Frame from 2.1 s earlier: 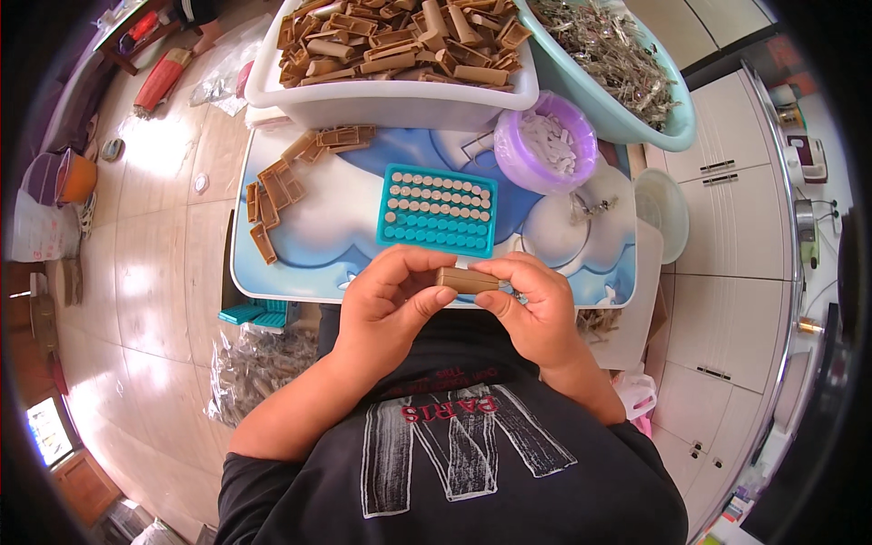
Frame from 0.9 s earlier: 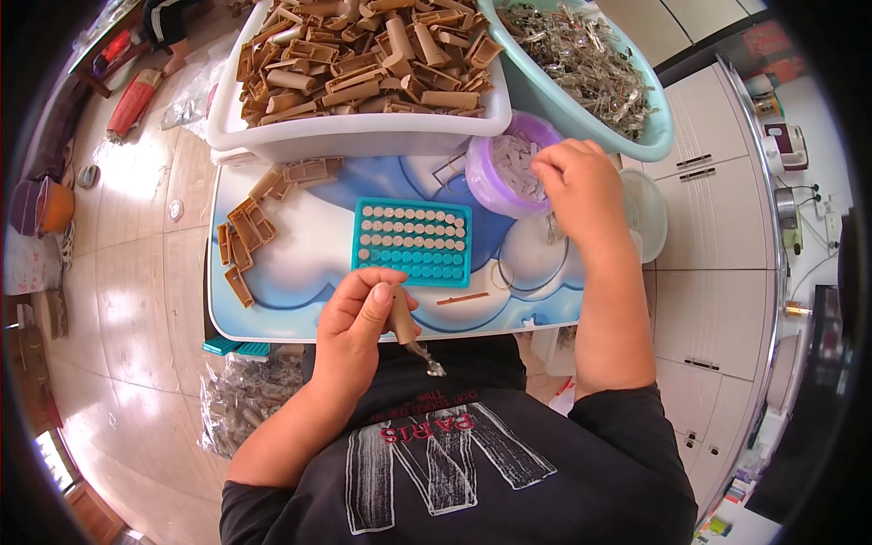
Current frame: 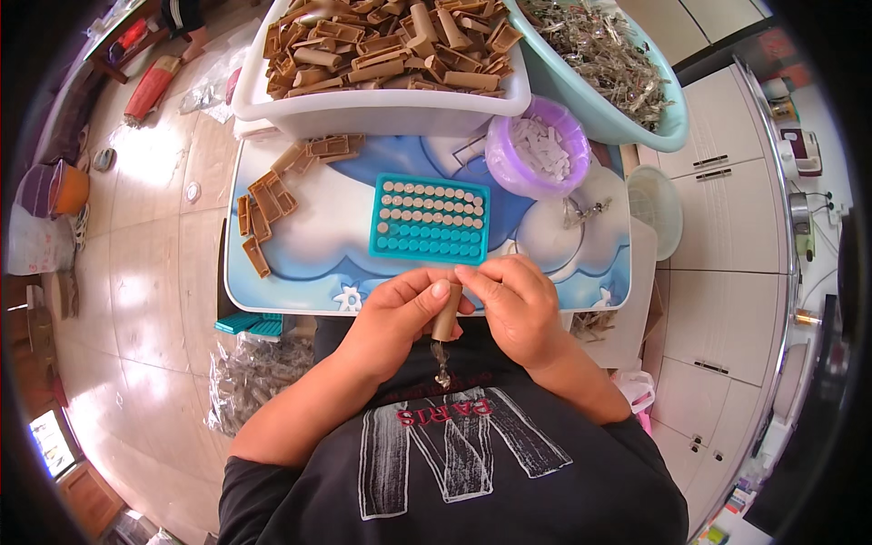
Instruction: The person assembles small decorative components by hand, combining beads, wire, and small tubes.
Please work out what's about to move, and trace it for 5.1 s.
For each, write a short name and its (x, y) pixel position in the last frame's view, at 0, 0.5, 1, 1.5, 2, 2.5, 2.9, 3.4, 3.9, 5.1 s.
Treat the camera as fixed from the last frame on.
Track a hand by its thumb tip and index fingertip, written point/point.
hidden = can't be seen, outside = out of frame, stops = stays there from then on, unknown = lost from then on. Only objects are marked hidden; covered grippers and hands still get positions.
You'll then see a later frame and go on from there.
brown tube with LED wire: (446, 312) (447, 313) (442, 297) (449, 283) (448, 291) (445, 295) (444, 298) (447, 298) (480, 303) hidden
small white plastic tab: (502, 238) (483, 260) (464, 282) (459, 279) (459, 280) (458, 284) (459, 287) hidden hidden hidden
left hand: (440, 279)/(463, 278) (444, 281)/(468, 276) (425, 266)/(454, 261) (447, 284)/(451, 253) (429, 268)/(455, 267) (429, 273)/(452, 270) (430, 276)/(451, 276) (431, 273)/(454, 276) (436, 282)/(440, 287) (303, 196)/(315, 172)
right hand: (481, 289)/(469, 266) (483, 277)/(479, 263) (471, 284)/(474, 275) (468, 282)/(472, 274) (465, 283)/(467, 273) (468, 289)/(470, 278) (466, 286)/(469, 275) (463, 281)/(471, 278) (516, 291)/(492, 265) (589, 225)/(602, 215)

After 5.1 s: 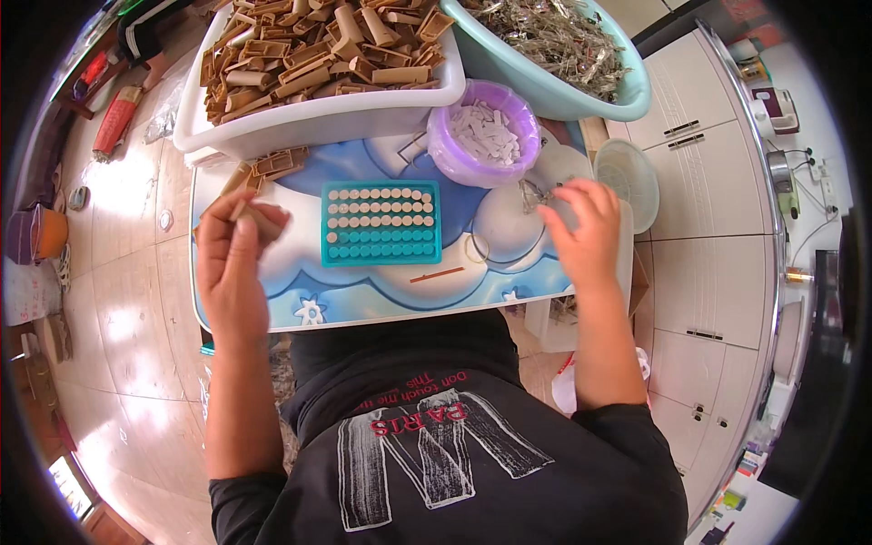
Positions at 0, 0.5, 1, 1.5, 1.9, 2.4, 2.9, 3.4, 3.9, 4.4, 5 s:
LED wire bundle with switch: (533, 196) (583, 219) (588, 231) (538, 223) (549, 221) (539, 210) (529, 214) (529, 227) (532, 230) stops
LED wire bundle with switch: hidden (557, 227) (546, 258) (577, 256) (591, 237) (580, 244) (553, 256) (547, 273) stops
left hand: (247, 219)/(257, 194) (379, 275)/(390, 279) (460, 277)/(476, 280) (512, 213)/(524, 214) (526, 212)/(535, 213) (520, 204)/(530, 209) (514, 207)/(521, 213) (513, 215)/(522, 218) (517, 216)/(525, 222) stops
right hand: (551, 207)/(565, 195) (594, 211)/(591, 208) (593, 230)/(586, 218) (562, 263)/(561, 255) (565, 250)/(569, 244) (556, 256)/(560, 252) (531, 266)/(541, 257) (539, 231)/(546, 218) (545, 215)/(549, 192) (543, 211)/(545, 198) (536, 210)/(536, 197)

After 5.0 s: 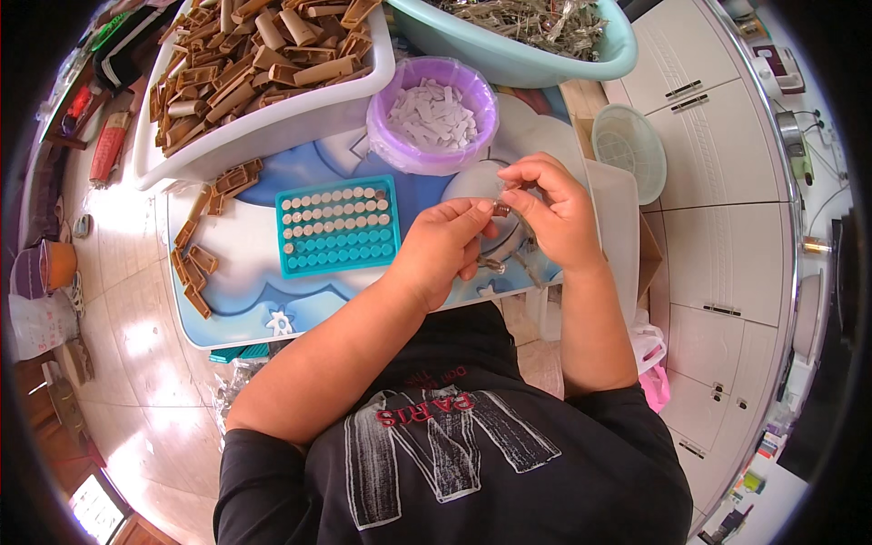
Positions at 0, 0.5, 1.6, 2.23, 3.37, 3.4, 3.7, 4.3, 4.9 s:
brown half-tube base shell: hidden hidden (334, 330) (302, 338) (342, 320) (342, 321) (341, 323) (341, 324) (314, 307)
LED wire bundle with switch: (501, 221) (506, 221) (367, 298) (386, 376) (347, 372) (347, 373) (349, 373) (347, 379) (334, 344)
left hand: (484, 202)/(499, 212) (475, 187)/(489, 199) (366, 319)/(352, 281) (287, 289)/(302, 260) (318, 293)/(353, 268) (319, 293)/(352, 269) (322, 296)/(352, 272) (323, 299)/(352, 277) (292, 288)/(310, 265)
right hand: (507, 193)/(505, 177) (510, 219)/(512, 206) (381, 289)/(382, 285) (374, 305)/(373, 300) (353, 294)/(347, 292) (352, 292)/(345, 289) (352, 296)/(347, 291) (349, 307)/(353, 303) (347, 326)/(352, 318)

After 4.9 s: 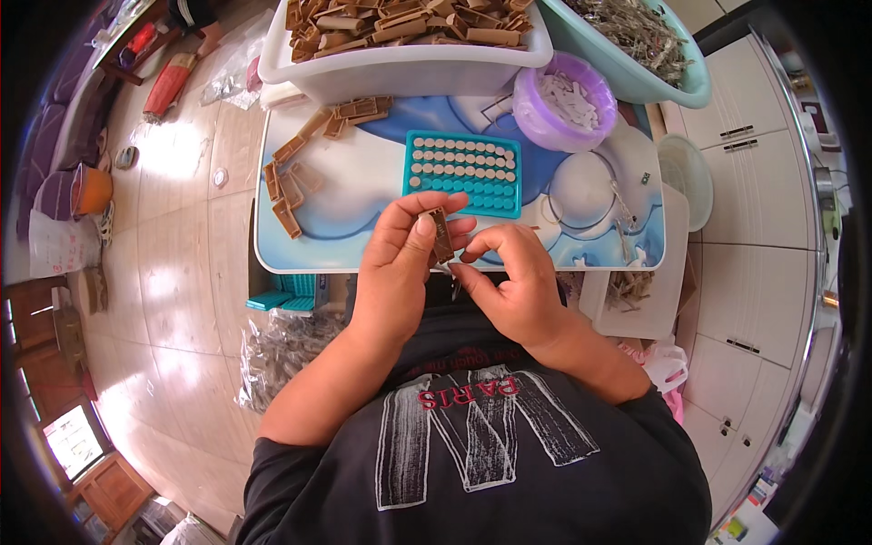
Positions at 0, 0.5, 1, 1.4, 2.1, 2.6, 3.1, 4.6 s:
brown half-tube base shell: (440, 237) (437, 235) (434, 232) (435, 242) (429, 259) (400, 242) (403, 235) (400, 231)
LED wire bundle with switch: (451, 278) (456, 291) (441, 295) (440, 294) (425, 308) (396, 296) (398, 288) (399, 283)
silver button batteries: (414, 183) (414, 183) (414, 183) (414, 183) (414, 183) (419, 182) (396, 219) (398, 216)
left hand: (425, 213)/(443, 198) (417, 213)/(432, 197) (419, 215)/(433, 200) (413, 218)/(431, 208) (420, 241)/(437, 225) (384, 226)/(397, 212) (389, 226)/(398, 208) (385, 219)/(397, 205)
right hand: (463, 265)/(479, 253) (461, 270)/(469, 261) (450, 272)/(448, 257) (447, 273)/(445, 250) (447, 231)/(447, 221) (433, 186)/(431, 182) (413, 224)/(416, 214) (445, 169)/(444, 158)

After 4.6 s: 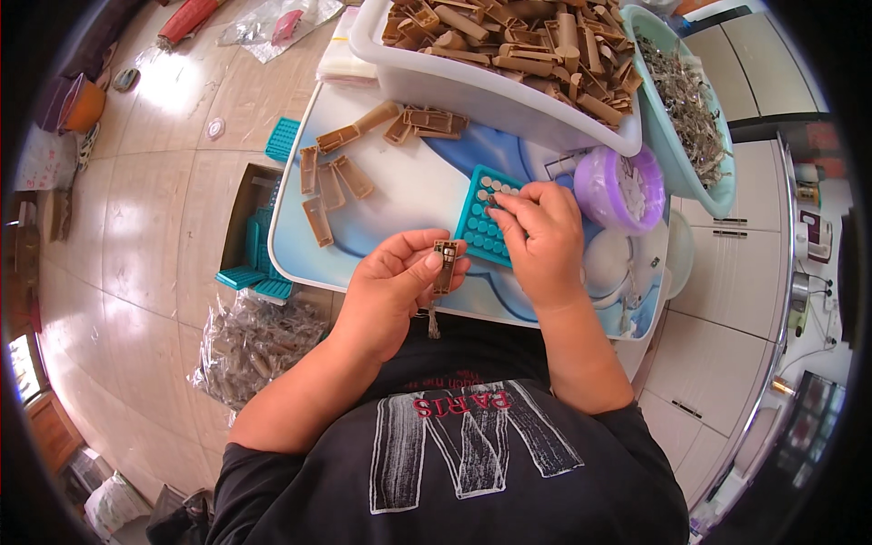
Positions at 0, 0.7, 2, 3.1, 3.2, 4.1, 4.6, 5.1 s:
brown half-tube base shell: (444, 268) (445, 272) (412, 281) (473, 313) (480, 315) (497, 321) (496, 325) (502, 314)
brown half-tube cover shell: (353, 176) (353, 176) (353, 176) (568, 298) (569, 294) (521, 334) (509, 331) (516, 317)
LED wire bundle with switch: (432, 323) (434, 322) (425, 328) (465, 364) (475, 366) (485, 375) (480, 377) hidden
silver button battery: (490, 202) (452, 258) hidden hidden hidden hidden hidden hidden
left hand: (434, 253)/(443, 238) (439, 259)/(448, 242) (409, 258)/(417, 250) (473, 286)/(483, 276) (483, 289)/(493, 278) (489, 287)/(512, 284) (499, 298)/(513, 285) (511, 334)/(513, 281)
right hand: (498, 213)/(504, 203) (462, 262)/(472, 255) (392, 193)/(398, 164) (577, 277)/(568, 268) (574, 276)/(569, 263) (502, 355)/(532, 296) (497, 349)/(519, 302) (502, 359)/(545, 309)

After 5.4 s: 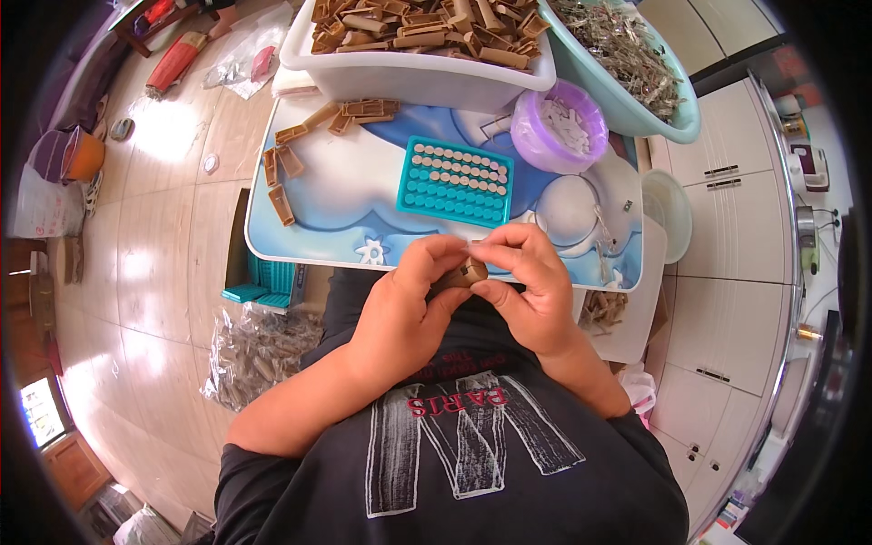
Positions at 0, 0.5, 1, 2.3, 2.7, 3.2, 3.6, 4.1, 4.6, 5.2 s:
brown half-tube base shell: (461, 275) (470, 279) (482, 270) (456, 268) (450, 269) (451, 258) (453, 255) (456, 254) (457, 256) (462, 273)
brown half-tube cover shell: (469, 271) (479, 274) (490, 266) (465, 260) (459, 261) (457, 253) (458, 251) (461, 248) (462, 250) (464, 268)
small white plastic tab: hidden hidden hidden hidden hidden (592, 125) (481, 245) (471, 245) (471, 247) hidden
left hand: (460, 291)/(457, 240) (465, 297)/(463, 244) (467, 284)/(466, 261) (461, 247)/(474, 246) (456, 249)/(469, 245) (442, 234)/(460, 228) (442, 229)/(464, 229) (451, 226)/(473, 231) (453, 231)/(474, 235) (459, 240)/(479, 250)
right hand: (472, 294)/(479, 248) (495, 293)/(495, 254) (506, 273)/(493, 251) (578, 123)/(580, 116) (569, 121)/(567, 115) (591, 131)/(592, 126) (491, 242)/(498, 238) (481, 245)/(487, 238) (481, 247)/(486, 241) (481, 266)/(484, 242)

